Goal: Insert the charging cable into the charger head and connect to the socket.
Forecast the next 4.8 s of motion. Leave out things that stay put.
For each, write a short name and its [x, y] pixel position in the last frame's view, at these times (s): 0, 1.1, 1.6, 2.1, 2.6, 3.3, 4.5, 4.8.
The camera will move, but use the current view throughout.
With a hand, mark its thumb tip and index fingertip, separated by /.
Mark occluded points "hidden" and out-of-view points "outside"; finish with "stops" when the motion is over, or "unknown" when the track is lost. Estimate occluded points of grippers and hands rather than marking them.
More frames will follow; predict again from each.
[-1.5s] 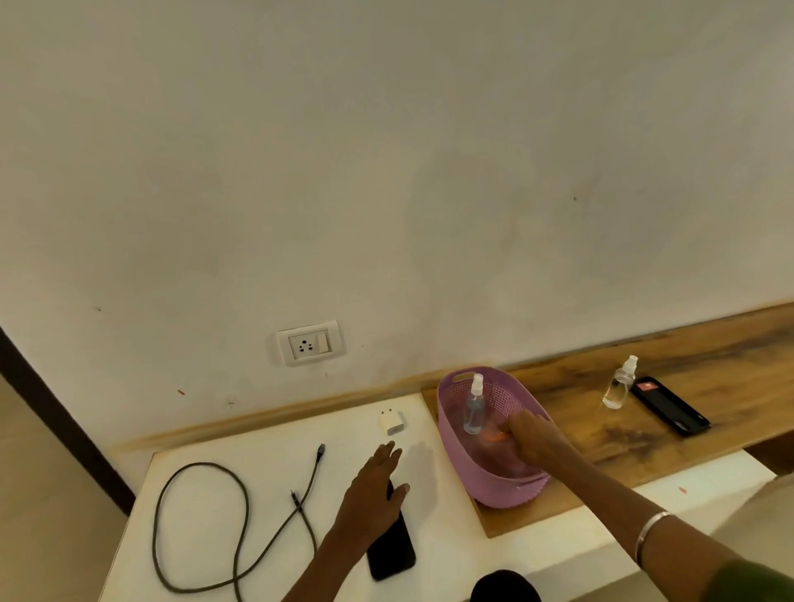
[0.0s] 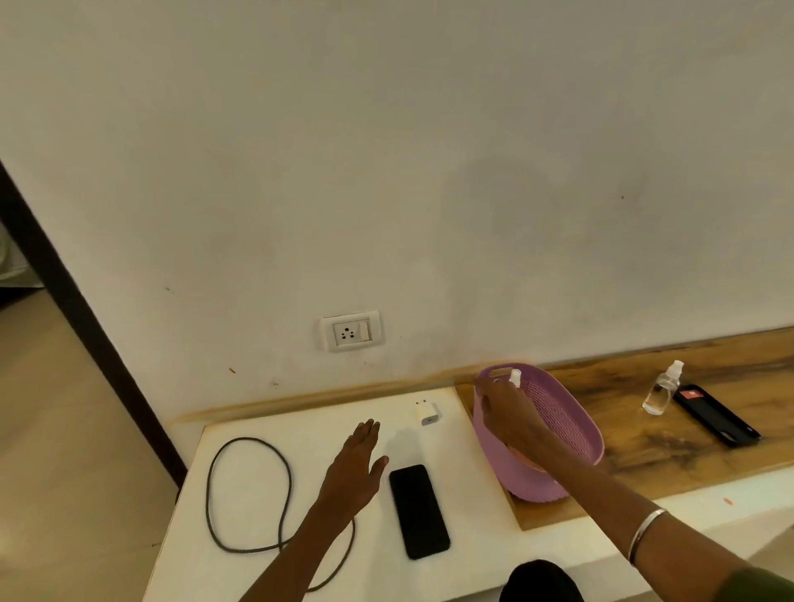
black charging cable: [283, 521] [282, 520] [289, 487] [279, 466] [266, 470] [265, 476] [274, 476] [276, 484]
white charger head: [427, 412] [427, 412] [429, 402] [391, 389] [374, 380] [373, 391] stops
left hand: [382, 452]/[373, 417] [352, 443]/[351, 447] [344, 424]/[346, 423] [348, 408]/[353, 401] [343, 398]/[352, 392] [342, 405]/[345, 396] [356, 398]/[356, 399] [362, 389]/[360, 405]
right hand: [484, 398]/[471, 389] [440, 423]/[423, 403] [438, 414]/[431, 394] [390, 399]/[394, 377] [366, 394]/[379, 372] [369, 407]/[382, 379] [361, 403]/[374, 380] [366, 407]/[377, 382]

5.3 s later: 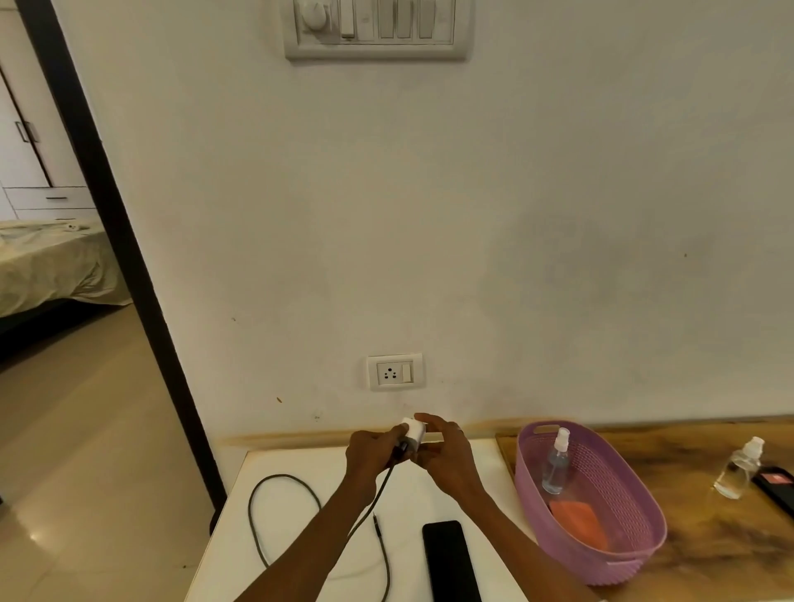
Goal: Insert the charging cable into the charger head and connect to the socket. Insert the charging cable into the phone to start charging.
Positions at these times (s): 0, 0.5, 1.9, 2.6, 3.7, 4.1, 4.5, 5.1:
black charging cable: [320, 509] [352, 522] [344, 530] [340, 537] [317, 548] [313, 546] [314, 545] [315, 539]
white charger head: [412, 432] [397, 407] [393, 382] stops
black smartphone: [452, 566] [452, 566] [452, 566] [452, 566] [452, 566] [445, 556] [440, 555] [446, 539]
left hand: [407, 428]/[402, 444] [394, 403]/[390, 421] [389, 377]/[385, 398] [391, 377]/[383, 393] [397, 547]/[382, 529] [392, 555]/[386, 543] [396, 545]/[397, 535] [390, 528]/[398, 528]
right hand: [412, 457]/[418, 419] [454, 493]/[449, 459] [444, 487]/[449, 466] [440, 481]/[444, 459] [433, 528]/[444, 495] [420, 560]/[461, 518] [413, 566]/[477, 522] [414, 538]/[440, 528]

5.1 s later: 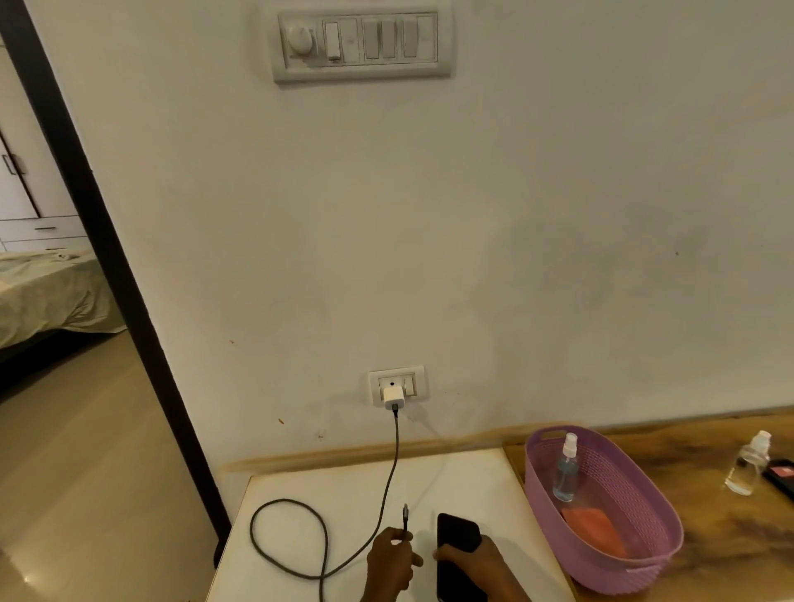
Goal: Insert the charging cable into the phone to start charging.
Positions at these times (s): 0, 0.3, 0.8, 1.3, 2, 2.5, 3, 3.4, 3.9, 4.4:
black charging cable: [325, 565] [329, 567] [336, 571] [346, 584] [354, 579] stops
black smartphone: [460, 556] [460, 548] [453, 495] [453, 441] [445, 440] [446, 442] [445, 448] stops
left hand: [402, 548]/[410, 547] [397, 535]/[408, 540] [401, 503]/[415, 519] [439, 516]/[439, 512] [436, 494]/[440, 492] [436, 498]/[438, 491] [433, 500]/[439, 500] [435, 502]/[437, 492] [435, 506]/[436, 494] [432, 507]/[435, 504]
right hand: [427, 557]/[453, 544] [430, 550]/[445, 542] [488, 474]/[442, 485] [484, 435]/[445, 431] [465, 431]/[437, 430] [467, 434]/[436, 433] [465, 437]/[435, 438] [463, 438]/[437, 437] [463, 441]/[437, 441] [467, 434]/[433, 438]

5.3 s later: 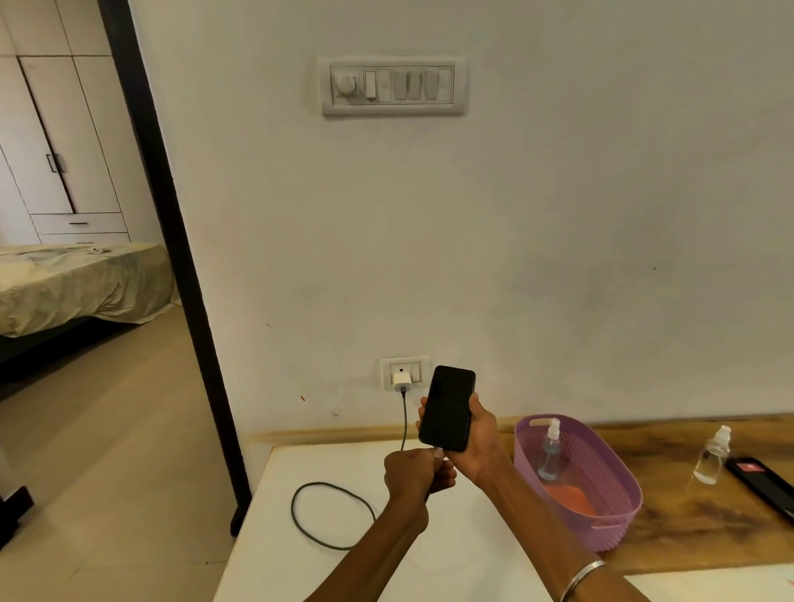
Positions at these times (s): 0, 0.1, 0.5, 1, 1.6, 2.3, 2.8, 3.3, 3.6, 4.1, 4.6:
black smartphone: [448, 407] [448, 407] [456, 426] [451, 459] [445, 508] stops
left hand: [439, 455]/[442, 463] [438, 455]/[442, 460] [452, 467]/[453, 471] [404, 540]/[417, 548] [408, 534]/[417, 533] [431, 530]/[432, 533] [429, 527]/[417, 516] [424, 497]/[422, 481] [402, 488]/[405, 469] [410, 463]/[392, 446] [410, 462]/[394, 446]
right hand: [471, 396]/[436, 397] [472, 395]/[437, 398] [475, 414]/[440, 417] [444, 448]/[439, 457] [437, 505]/[457, 500] [436, 506]/[457, 498] [441, 487]/[459, 478] [440, 412]/[434, 378] [432, 411]/[421, 372] [433, 415]/[418, 375] [432, 420]/[419, 380]

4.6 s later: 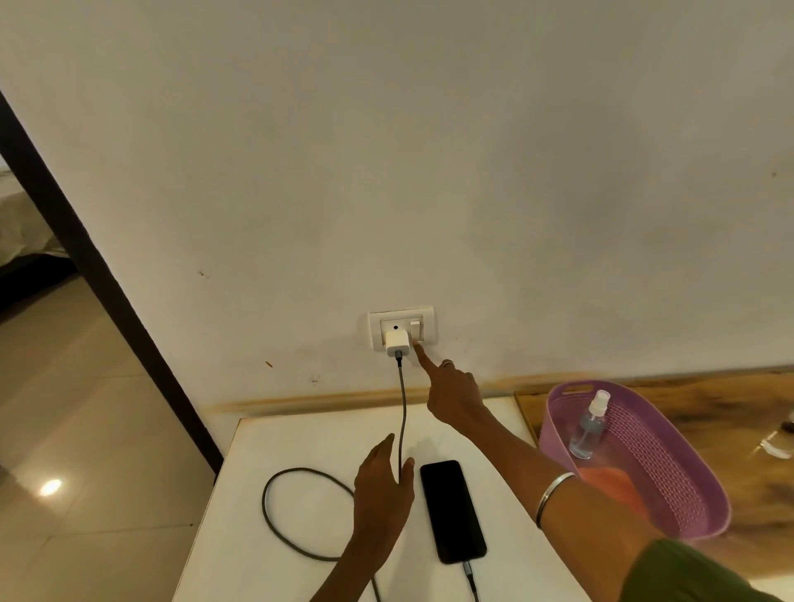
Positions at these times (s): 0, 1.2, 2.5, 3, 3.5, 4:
black charging cable: [352, 503] [352, 503] [352, 503] [362, 513] [367, 546] [380, 537]
left hand: [408, 454]/[387, 429] [382, 556]/[365, 515] [390, 556]/[377, 519] [412, 477]/[413, 476] [369, 572]/[365, 550] [363, 573]/[380, 526]
right hand: [437, 391]/[419, 340] [439, 558]/[483, 529] [447, 572]/[486, 542] [440, 561]/[485, 533] [437, 556]/[481, 527] [439, 532]/[466, 500]

